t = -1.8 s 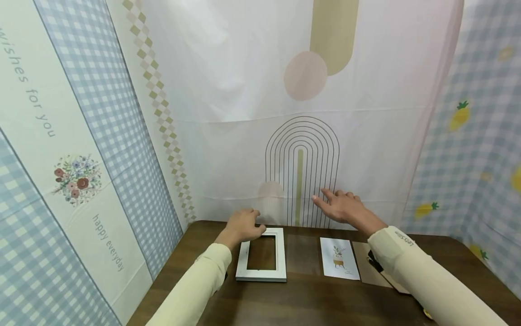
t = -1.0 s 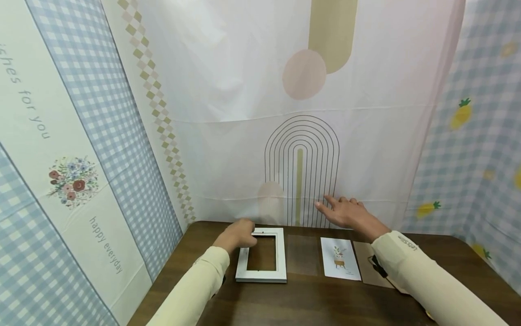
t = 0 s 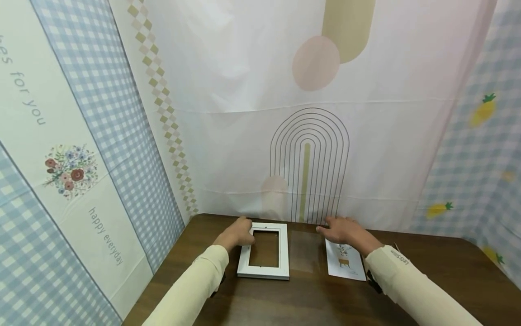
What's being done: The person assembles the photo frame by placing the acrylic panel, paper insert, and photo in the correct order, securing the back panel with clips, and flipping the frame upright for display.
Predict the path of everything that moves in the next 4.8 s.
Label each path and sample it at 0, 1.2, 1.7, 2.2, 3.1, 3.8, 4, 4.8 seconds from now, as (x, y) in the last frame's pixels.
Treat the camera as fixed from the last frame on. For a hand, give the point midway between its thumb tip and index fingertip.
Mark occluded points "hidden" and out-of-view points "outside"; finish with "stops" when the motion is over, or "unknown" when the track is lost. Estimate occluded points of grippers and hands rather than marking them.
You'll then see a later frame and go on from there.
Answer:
left hand: (252, 236) (250, 225) stops
right hand: (323, 223) (316, 242) stops

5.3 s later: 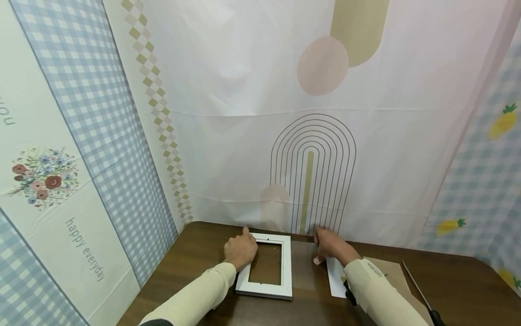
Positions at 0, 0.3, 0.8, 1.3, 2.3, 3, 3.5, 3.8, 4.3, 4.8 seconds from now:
clear acrylic panel: (309, 267) (309, 267) (309, 266) (310, 265) (311, 265) (311, 260) (310, 258) (308, 258) (293, 259) (282, 259)
right hand: (317, 252) (317, 252) (316, 252) (318, 251) (321, 248) (322, 235) (315, 233) (313, 231) (301, 235) (292, 238)

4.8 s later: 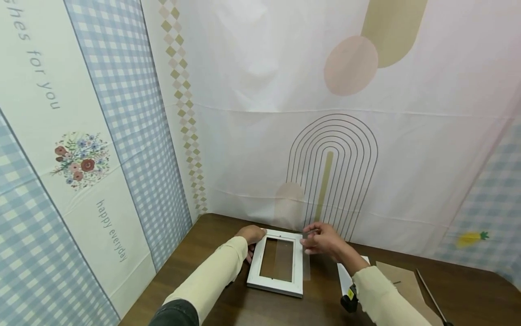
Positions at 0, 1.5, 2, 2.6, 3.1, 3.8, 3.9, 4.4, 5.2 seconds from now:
clear acrylic panel: (293, 257) (280, 259) stops
right hand: (304, 237) (294, 238) (292, 237) (291, 239) (291, 242) (291, 243) (290, 245) (297, 247) (335, 254)

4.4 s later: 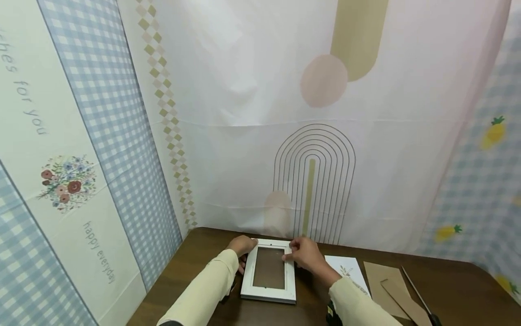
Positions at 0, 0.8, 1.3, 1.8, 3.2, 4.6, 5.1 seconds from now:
white card with deer picture: (347, 275) (347, 275) (347, 275) (348, 277) (350, 278) (343, 280) (334, 282)
left hand: (256, 245) (253, 244) (250, 237) stops
right hand: (288, 254) (324, 258) (346, 264) (349, 268) (350, 268) (346, 266) (345, 262)

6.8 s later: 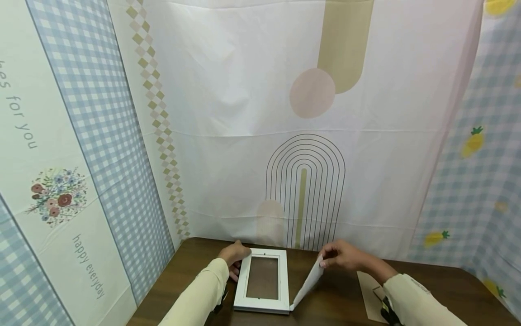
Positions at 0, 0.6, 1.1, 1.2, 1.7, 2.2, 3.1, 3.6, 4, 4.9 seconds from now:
white card with deer picture: (309, 283) (301, 283) (296, 285) (294, 284) (289, 281) (285, 277) (276, 278) (271, 278) (267, 277) (263, 277)
right hand: (322, 265) (309, 259) (298, 258) (297, 258) (292, 259) (288, 260) (278, 265) (273, 266) (267, 266) (268, 262)

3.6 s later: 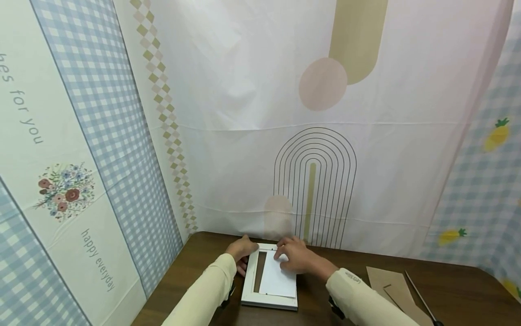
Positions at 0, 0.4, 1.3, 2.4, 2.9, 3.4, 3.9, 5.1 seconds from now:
white rectangular photo frame: (270, 273) (270, 273) (270, 273) (270, 273) (271, 274) (270, 274) (271, 273) (301, 274)
white card with deer picture: (278, 273) (274, 272) (271, 272) (270, 272) (271, 272) (270, 272) (271, 271) (301, 272)
left hand: (254, 242) (253, 241) (254, 244) (256, 250) (254, 250) (255, 254) (255, 250) (284, 252)
right hand: (281, 262) (275, 262) (276, 257) (287, 249) (298, 252) (296, 258) (295, 258) (326, 260)

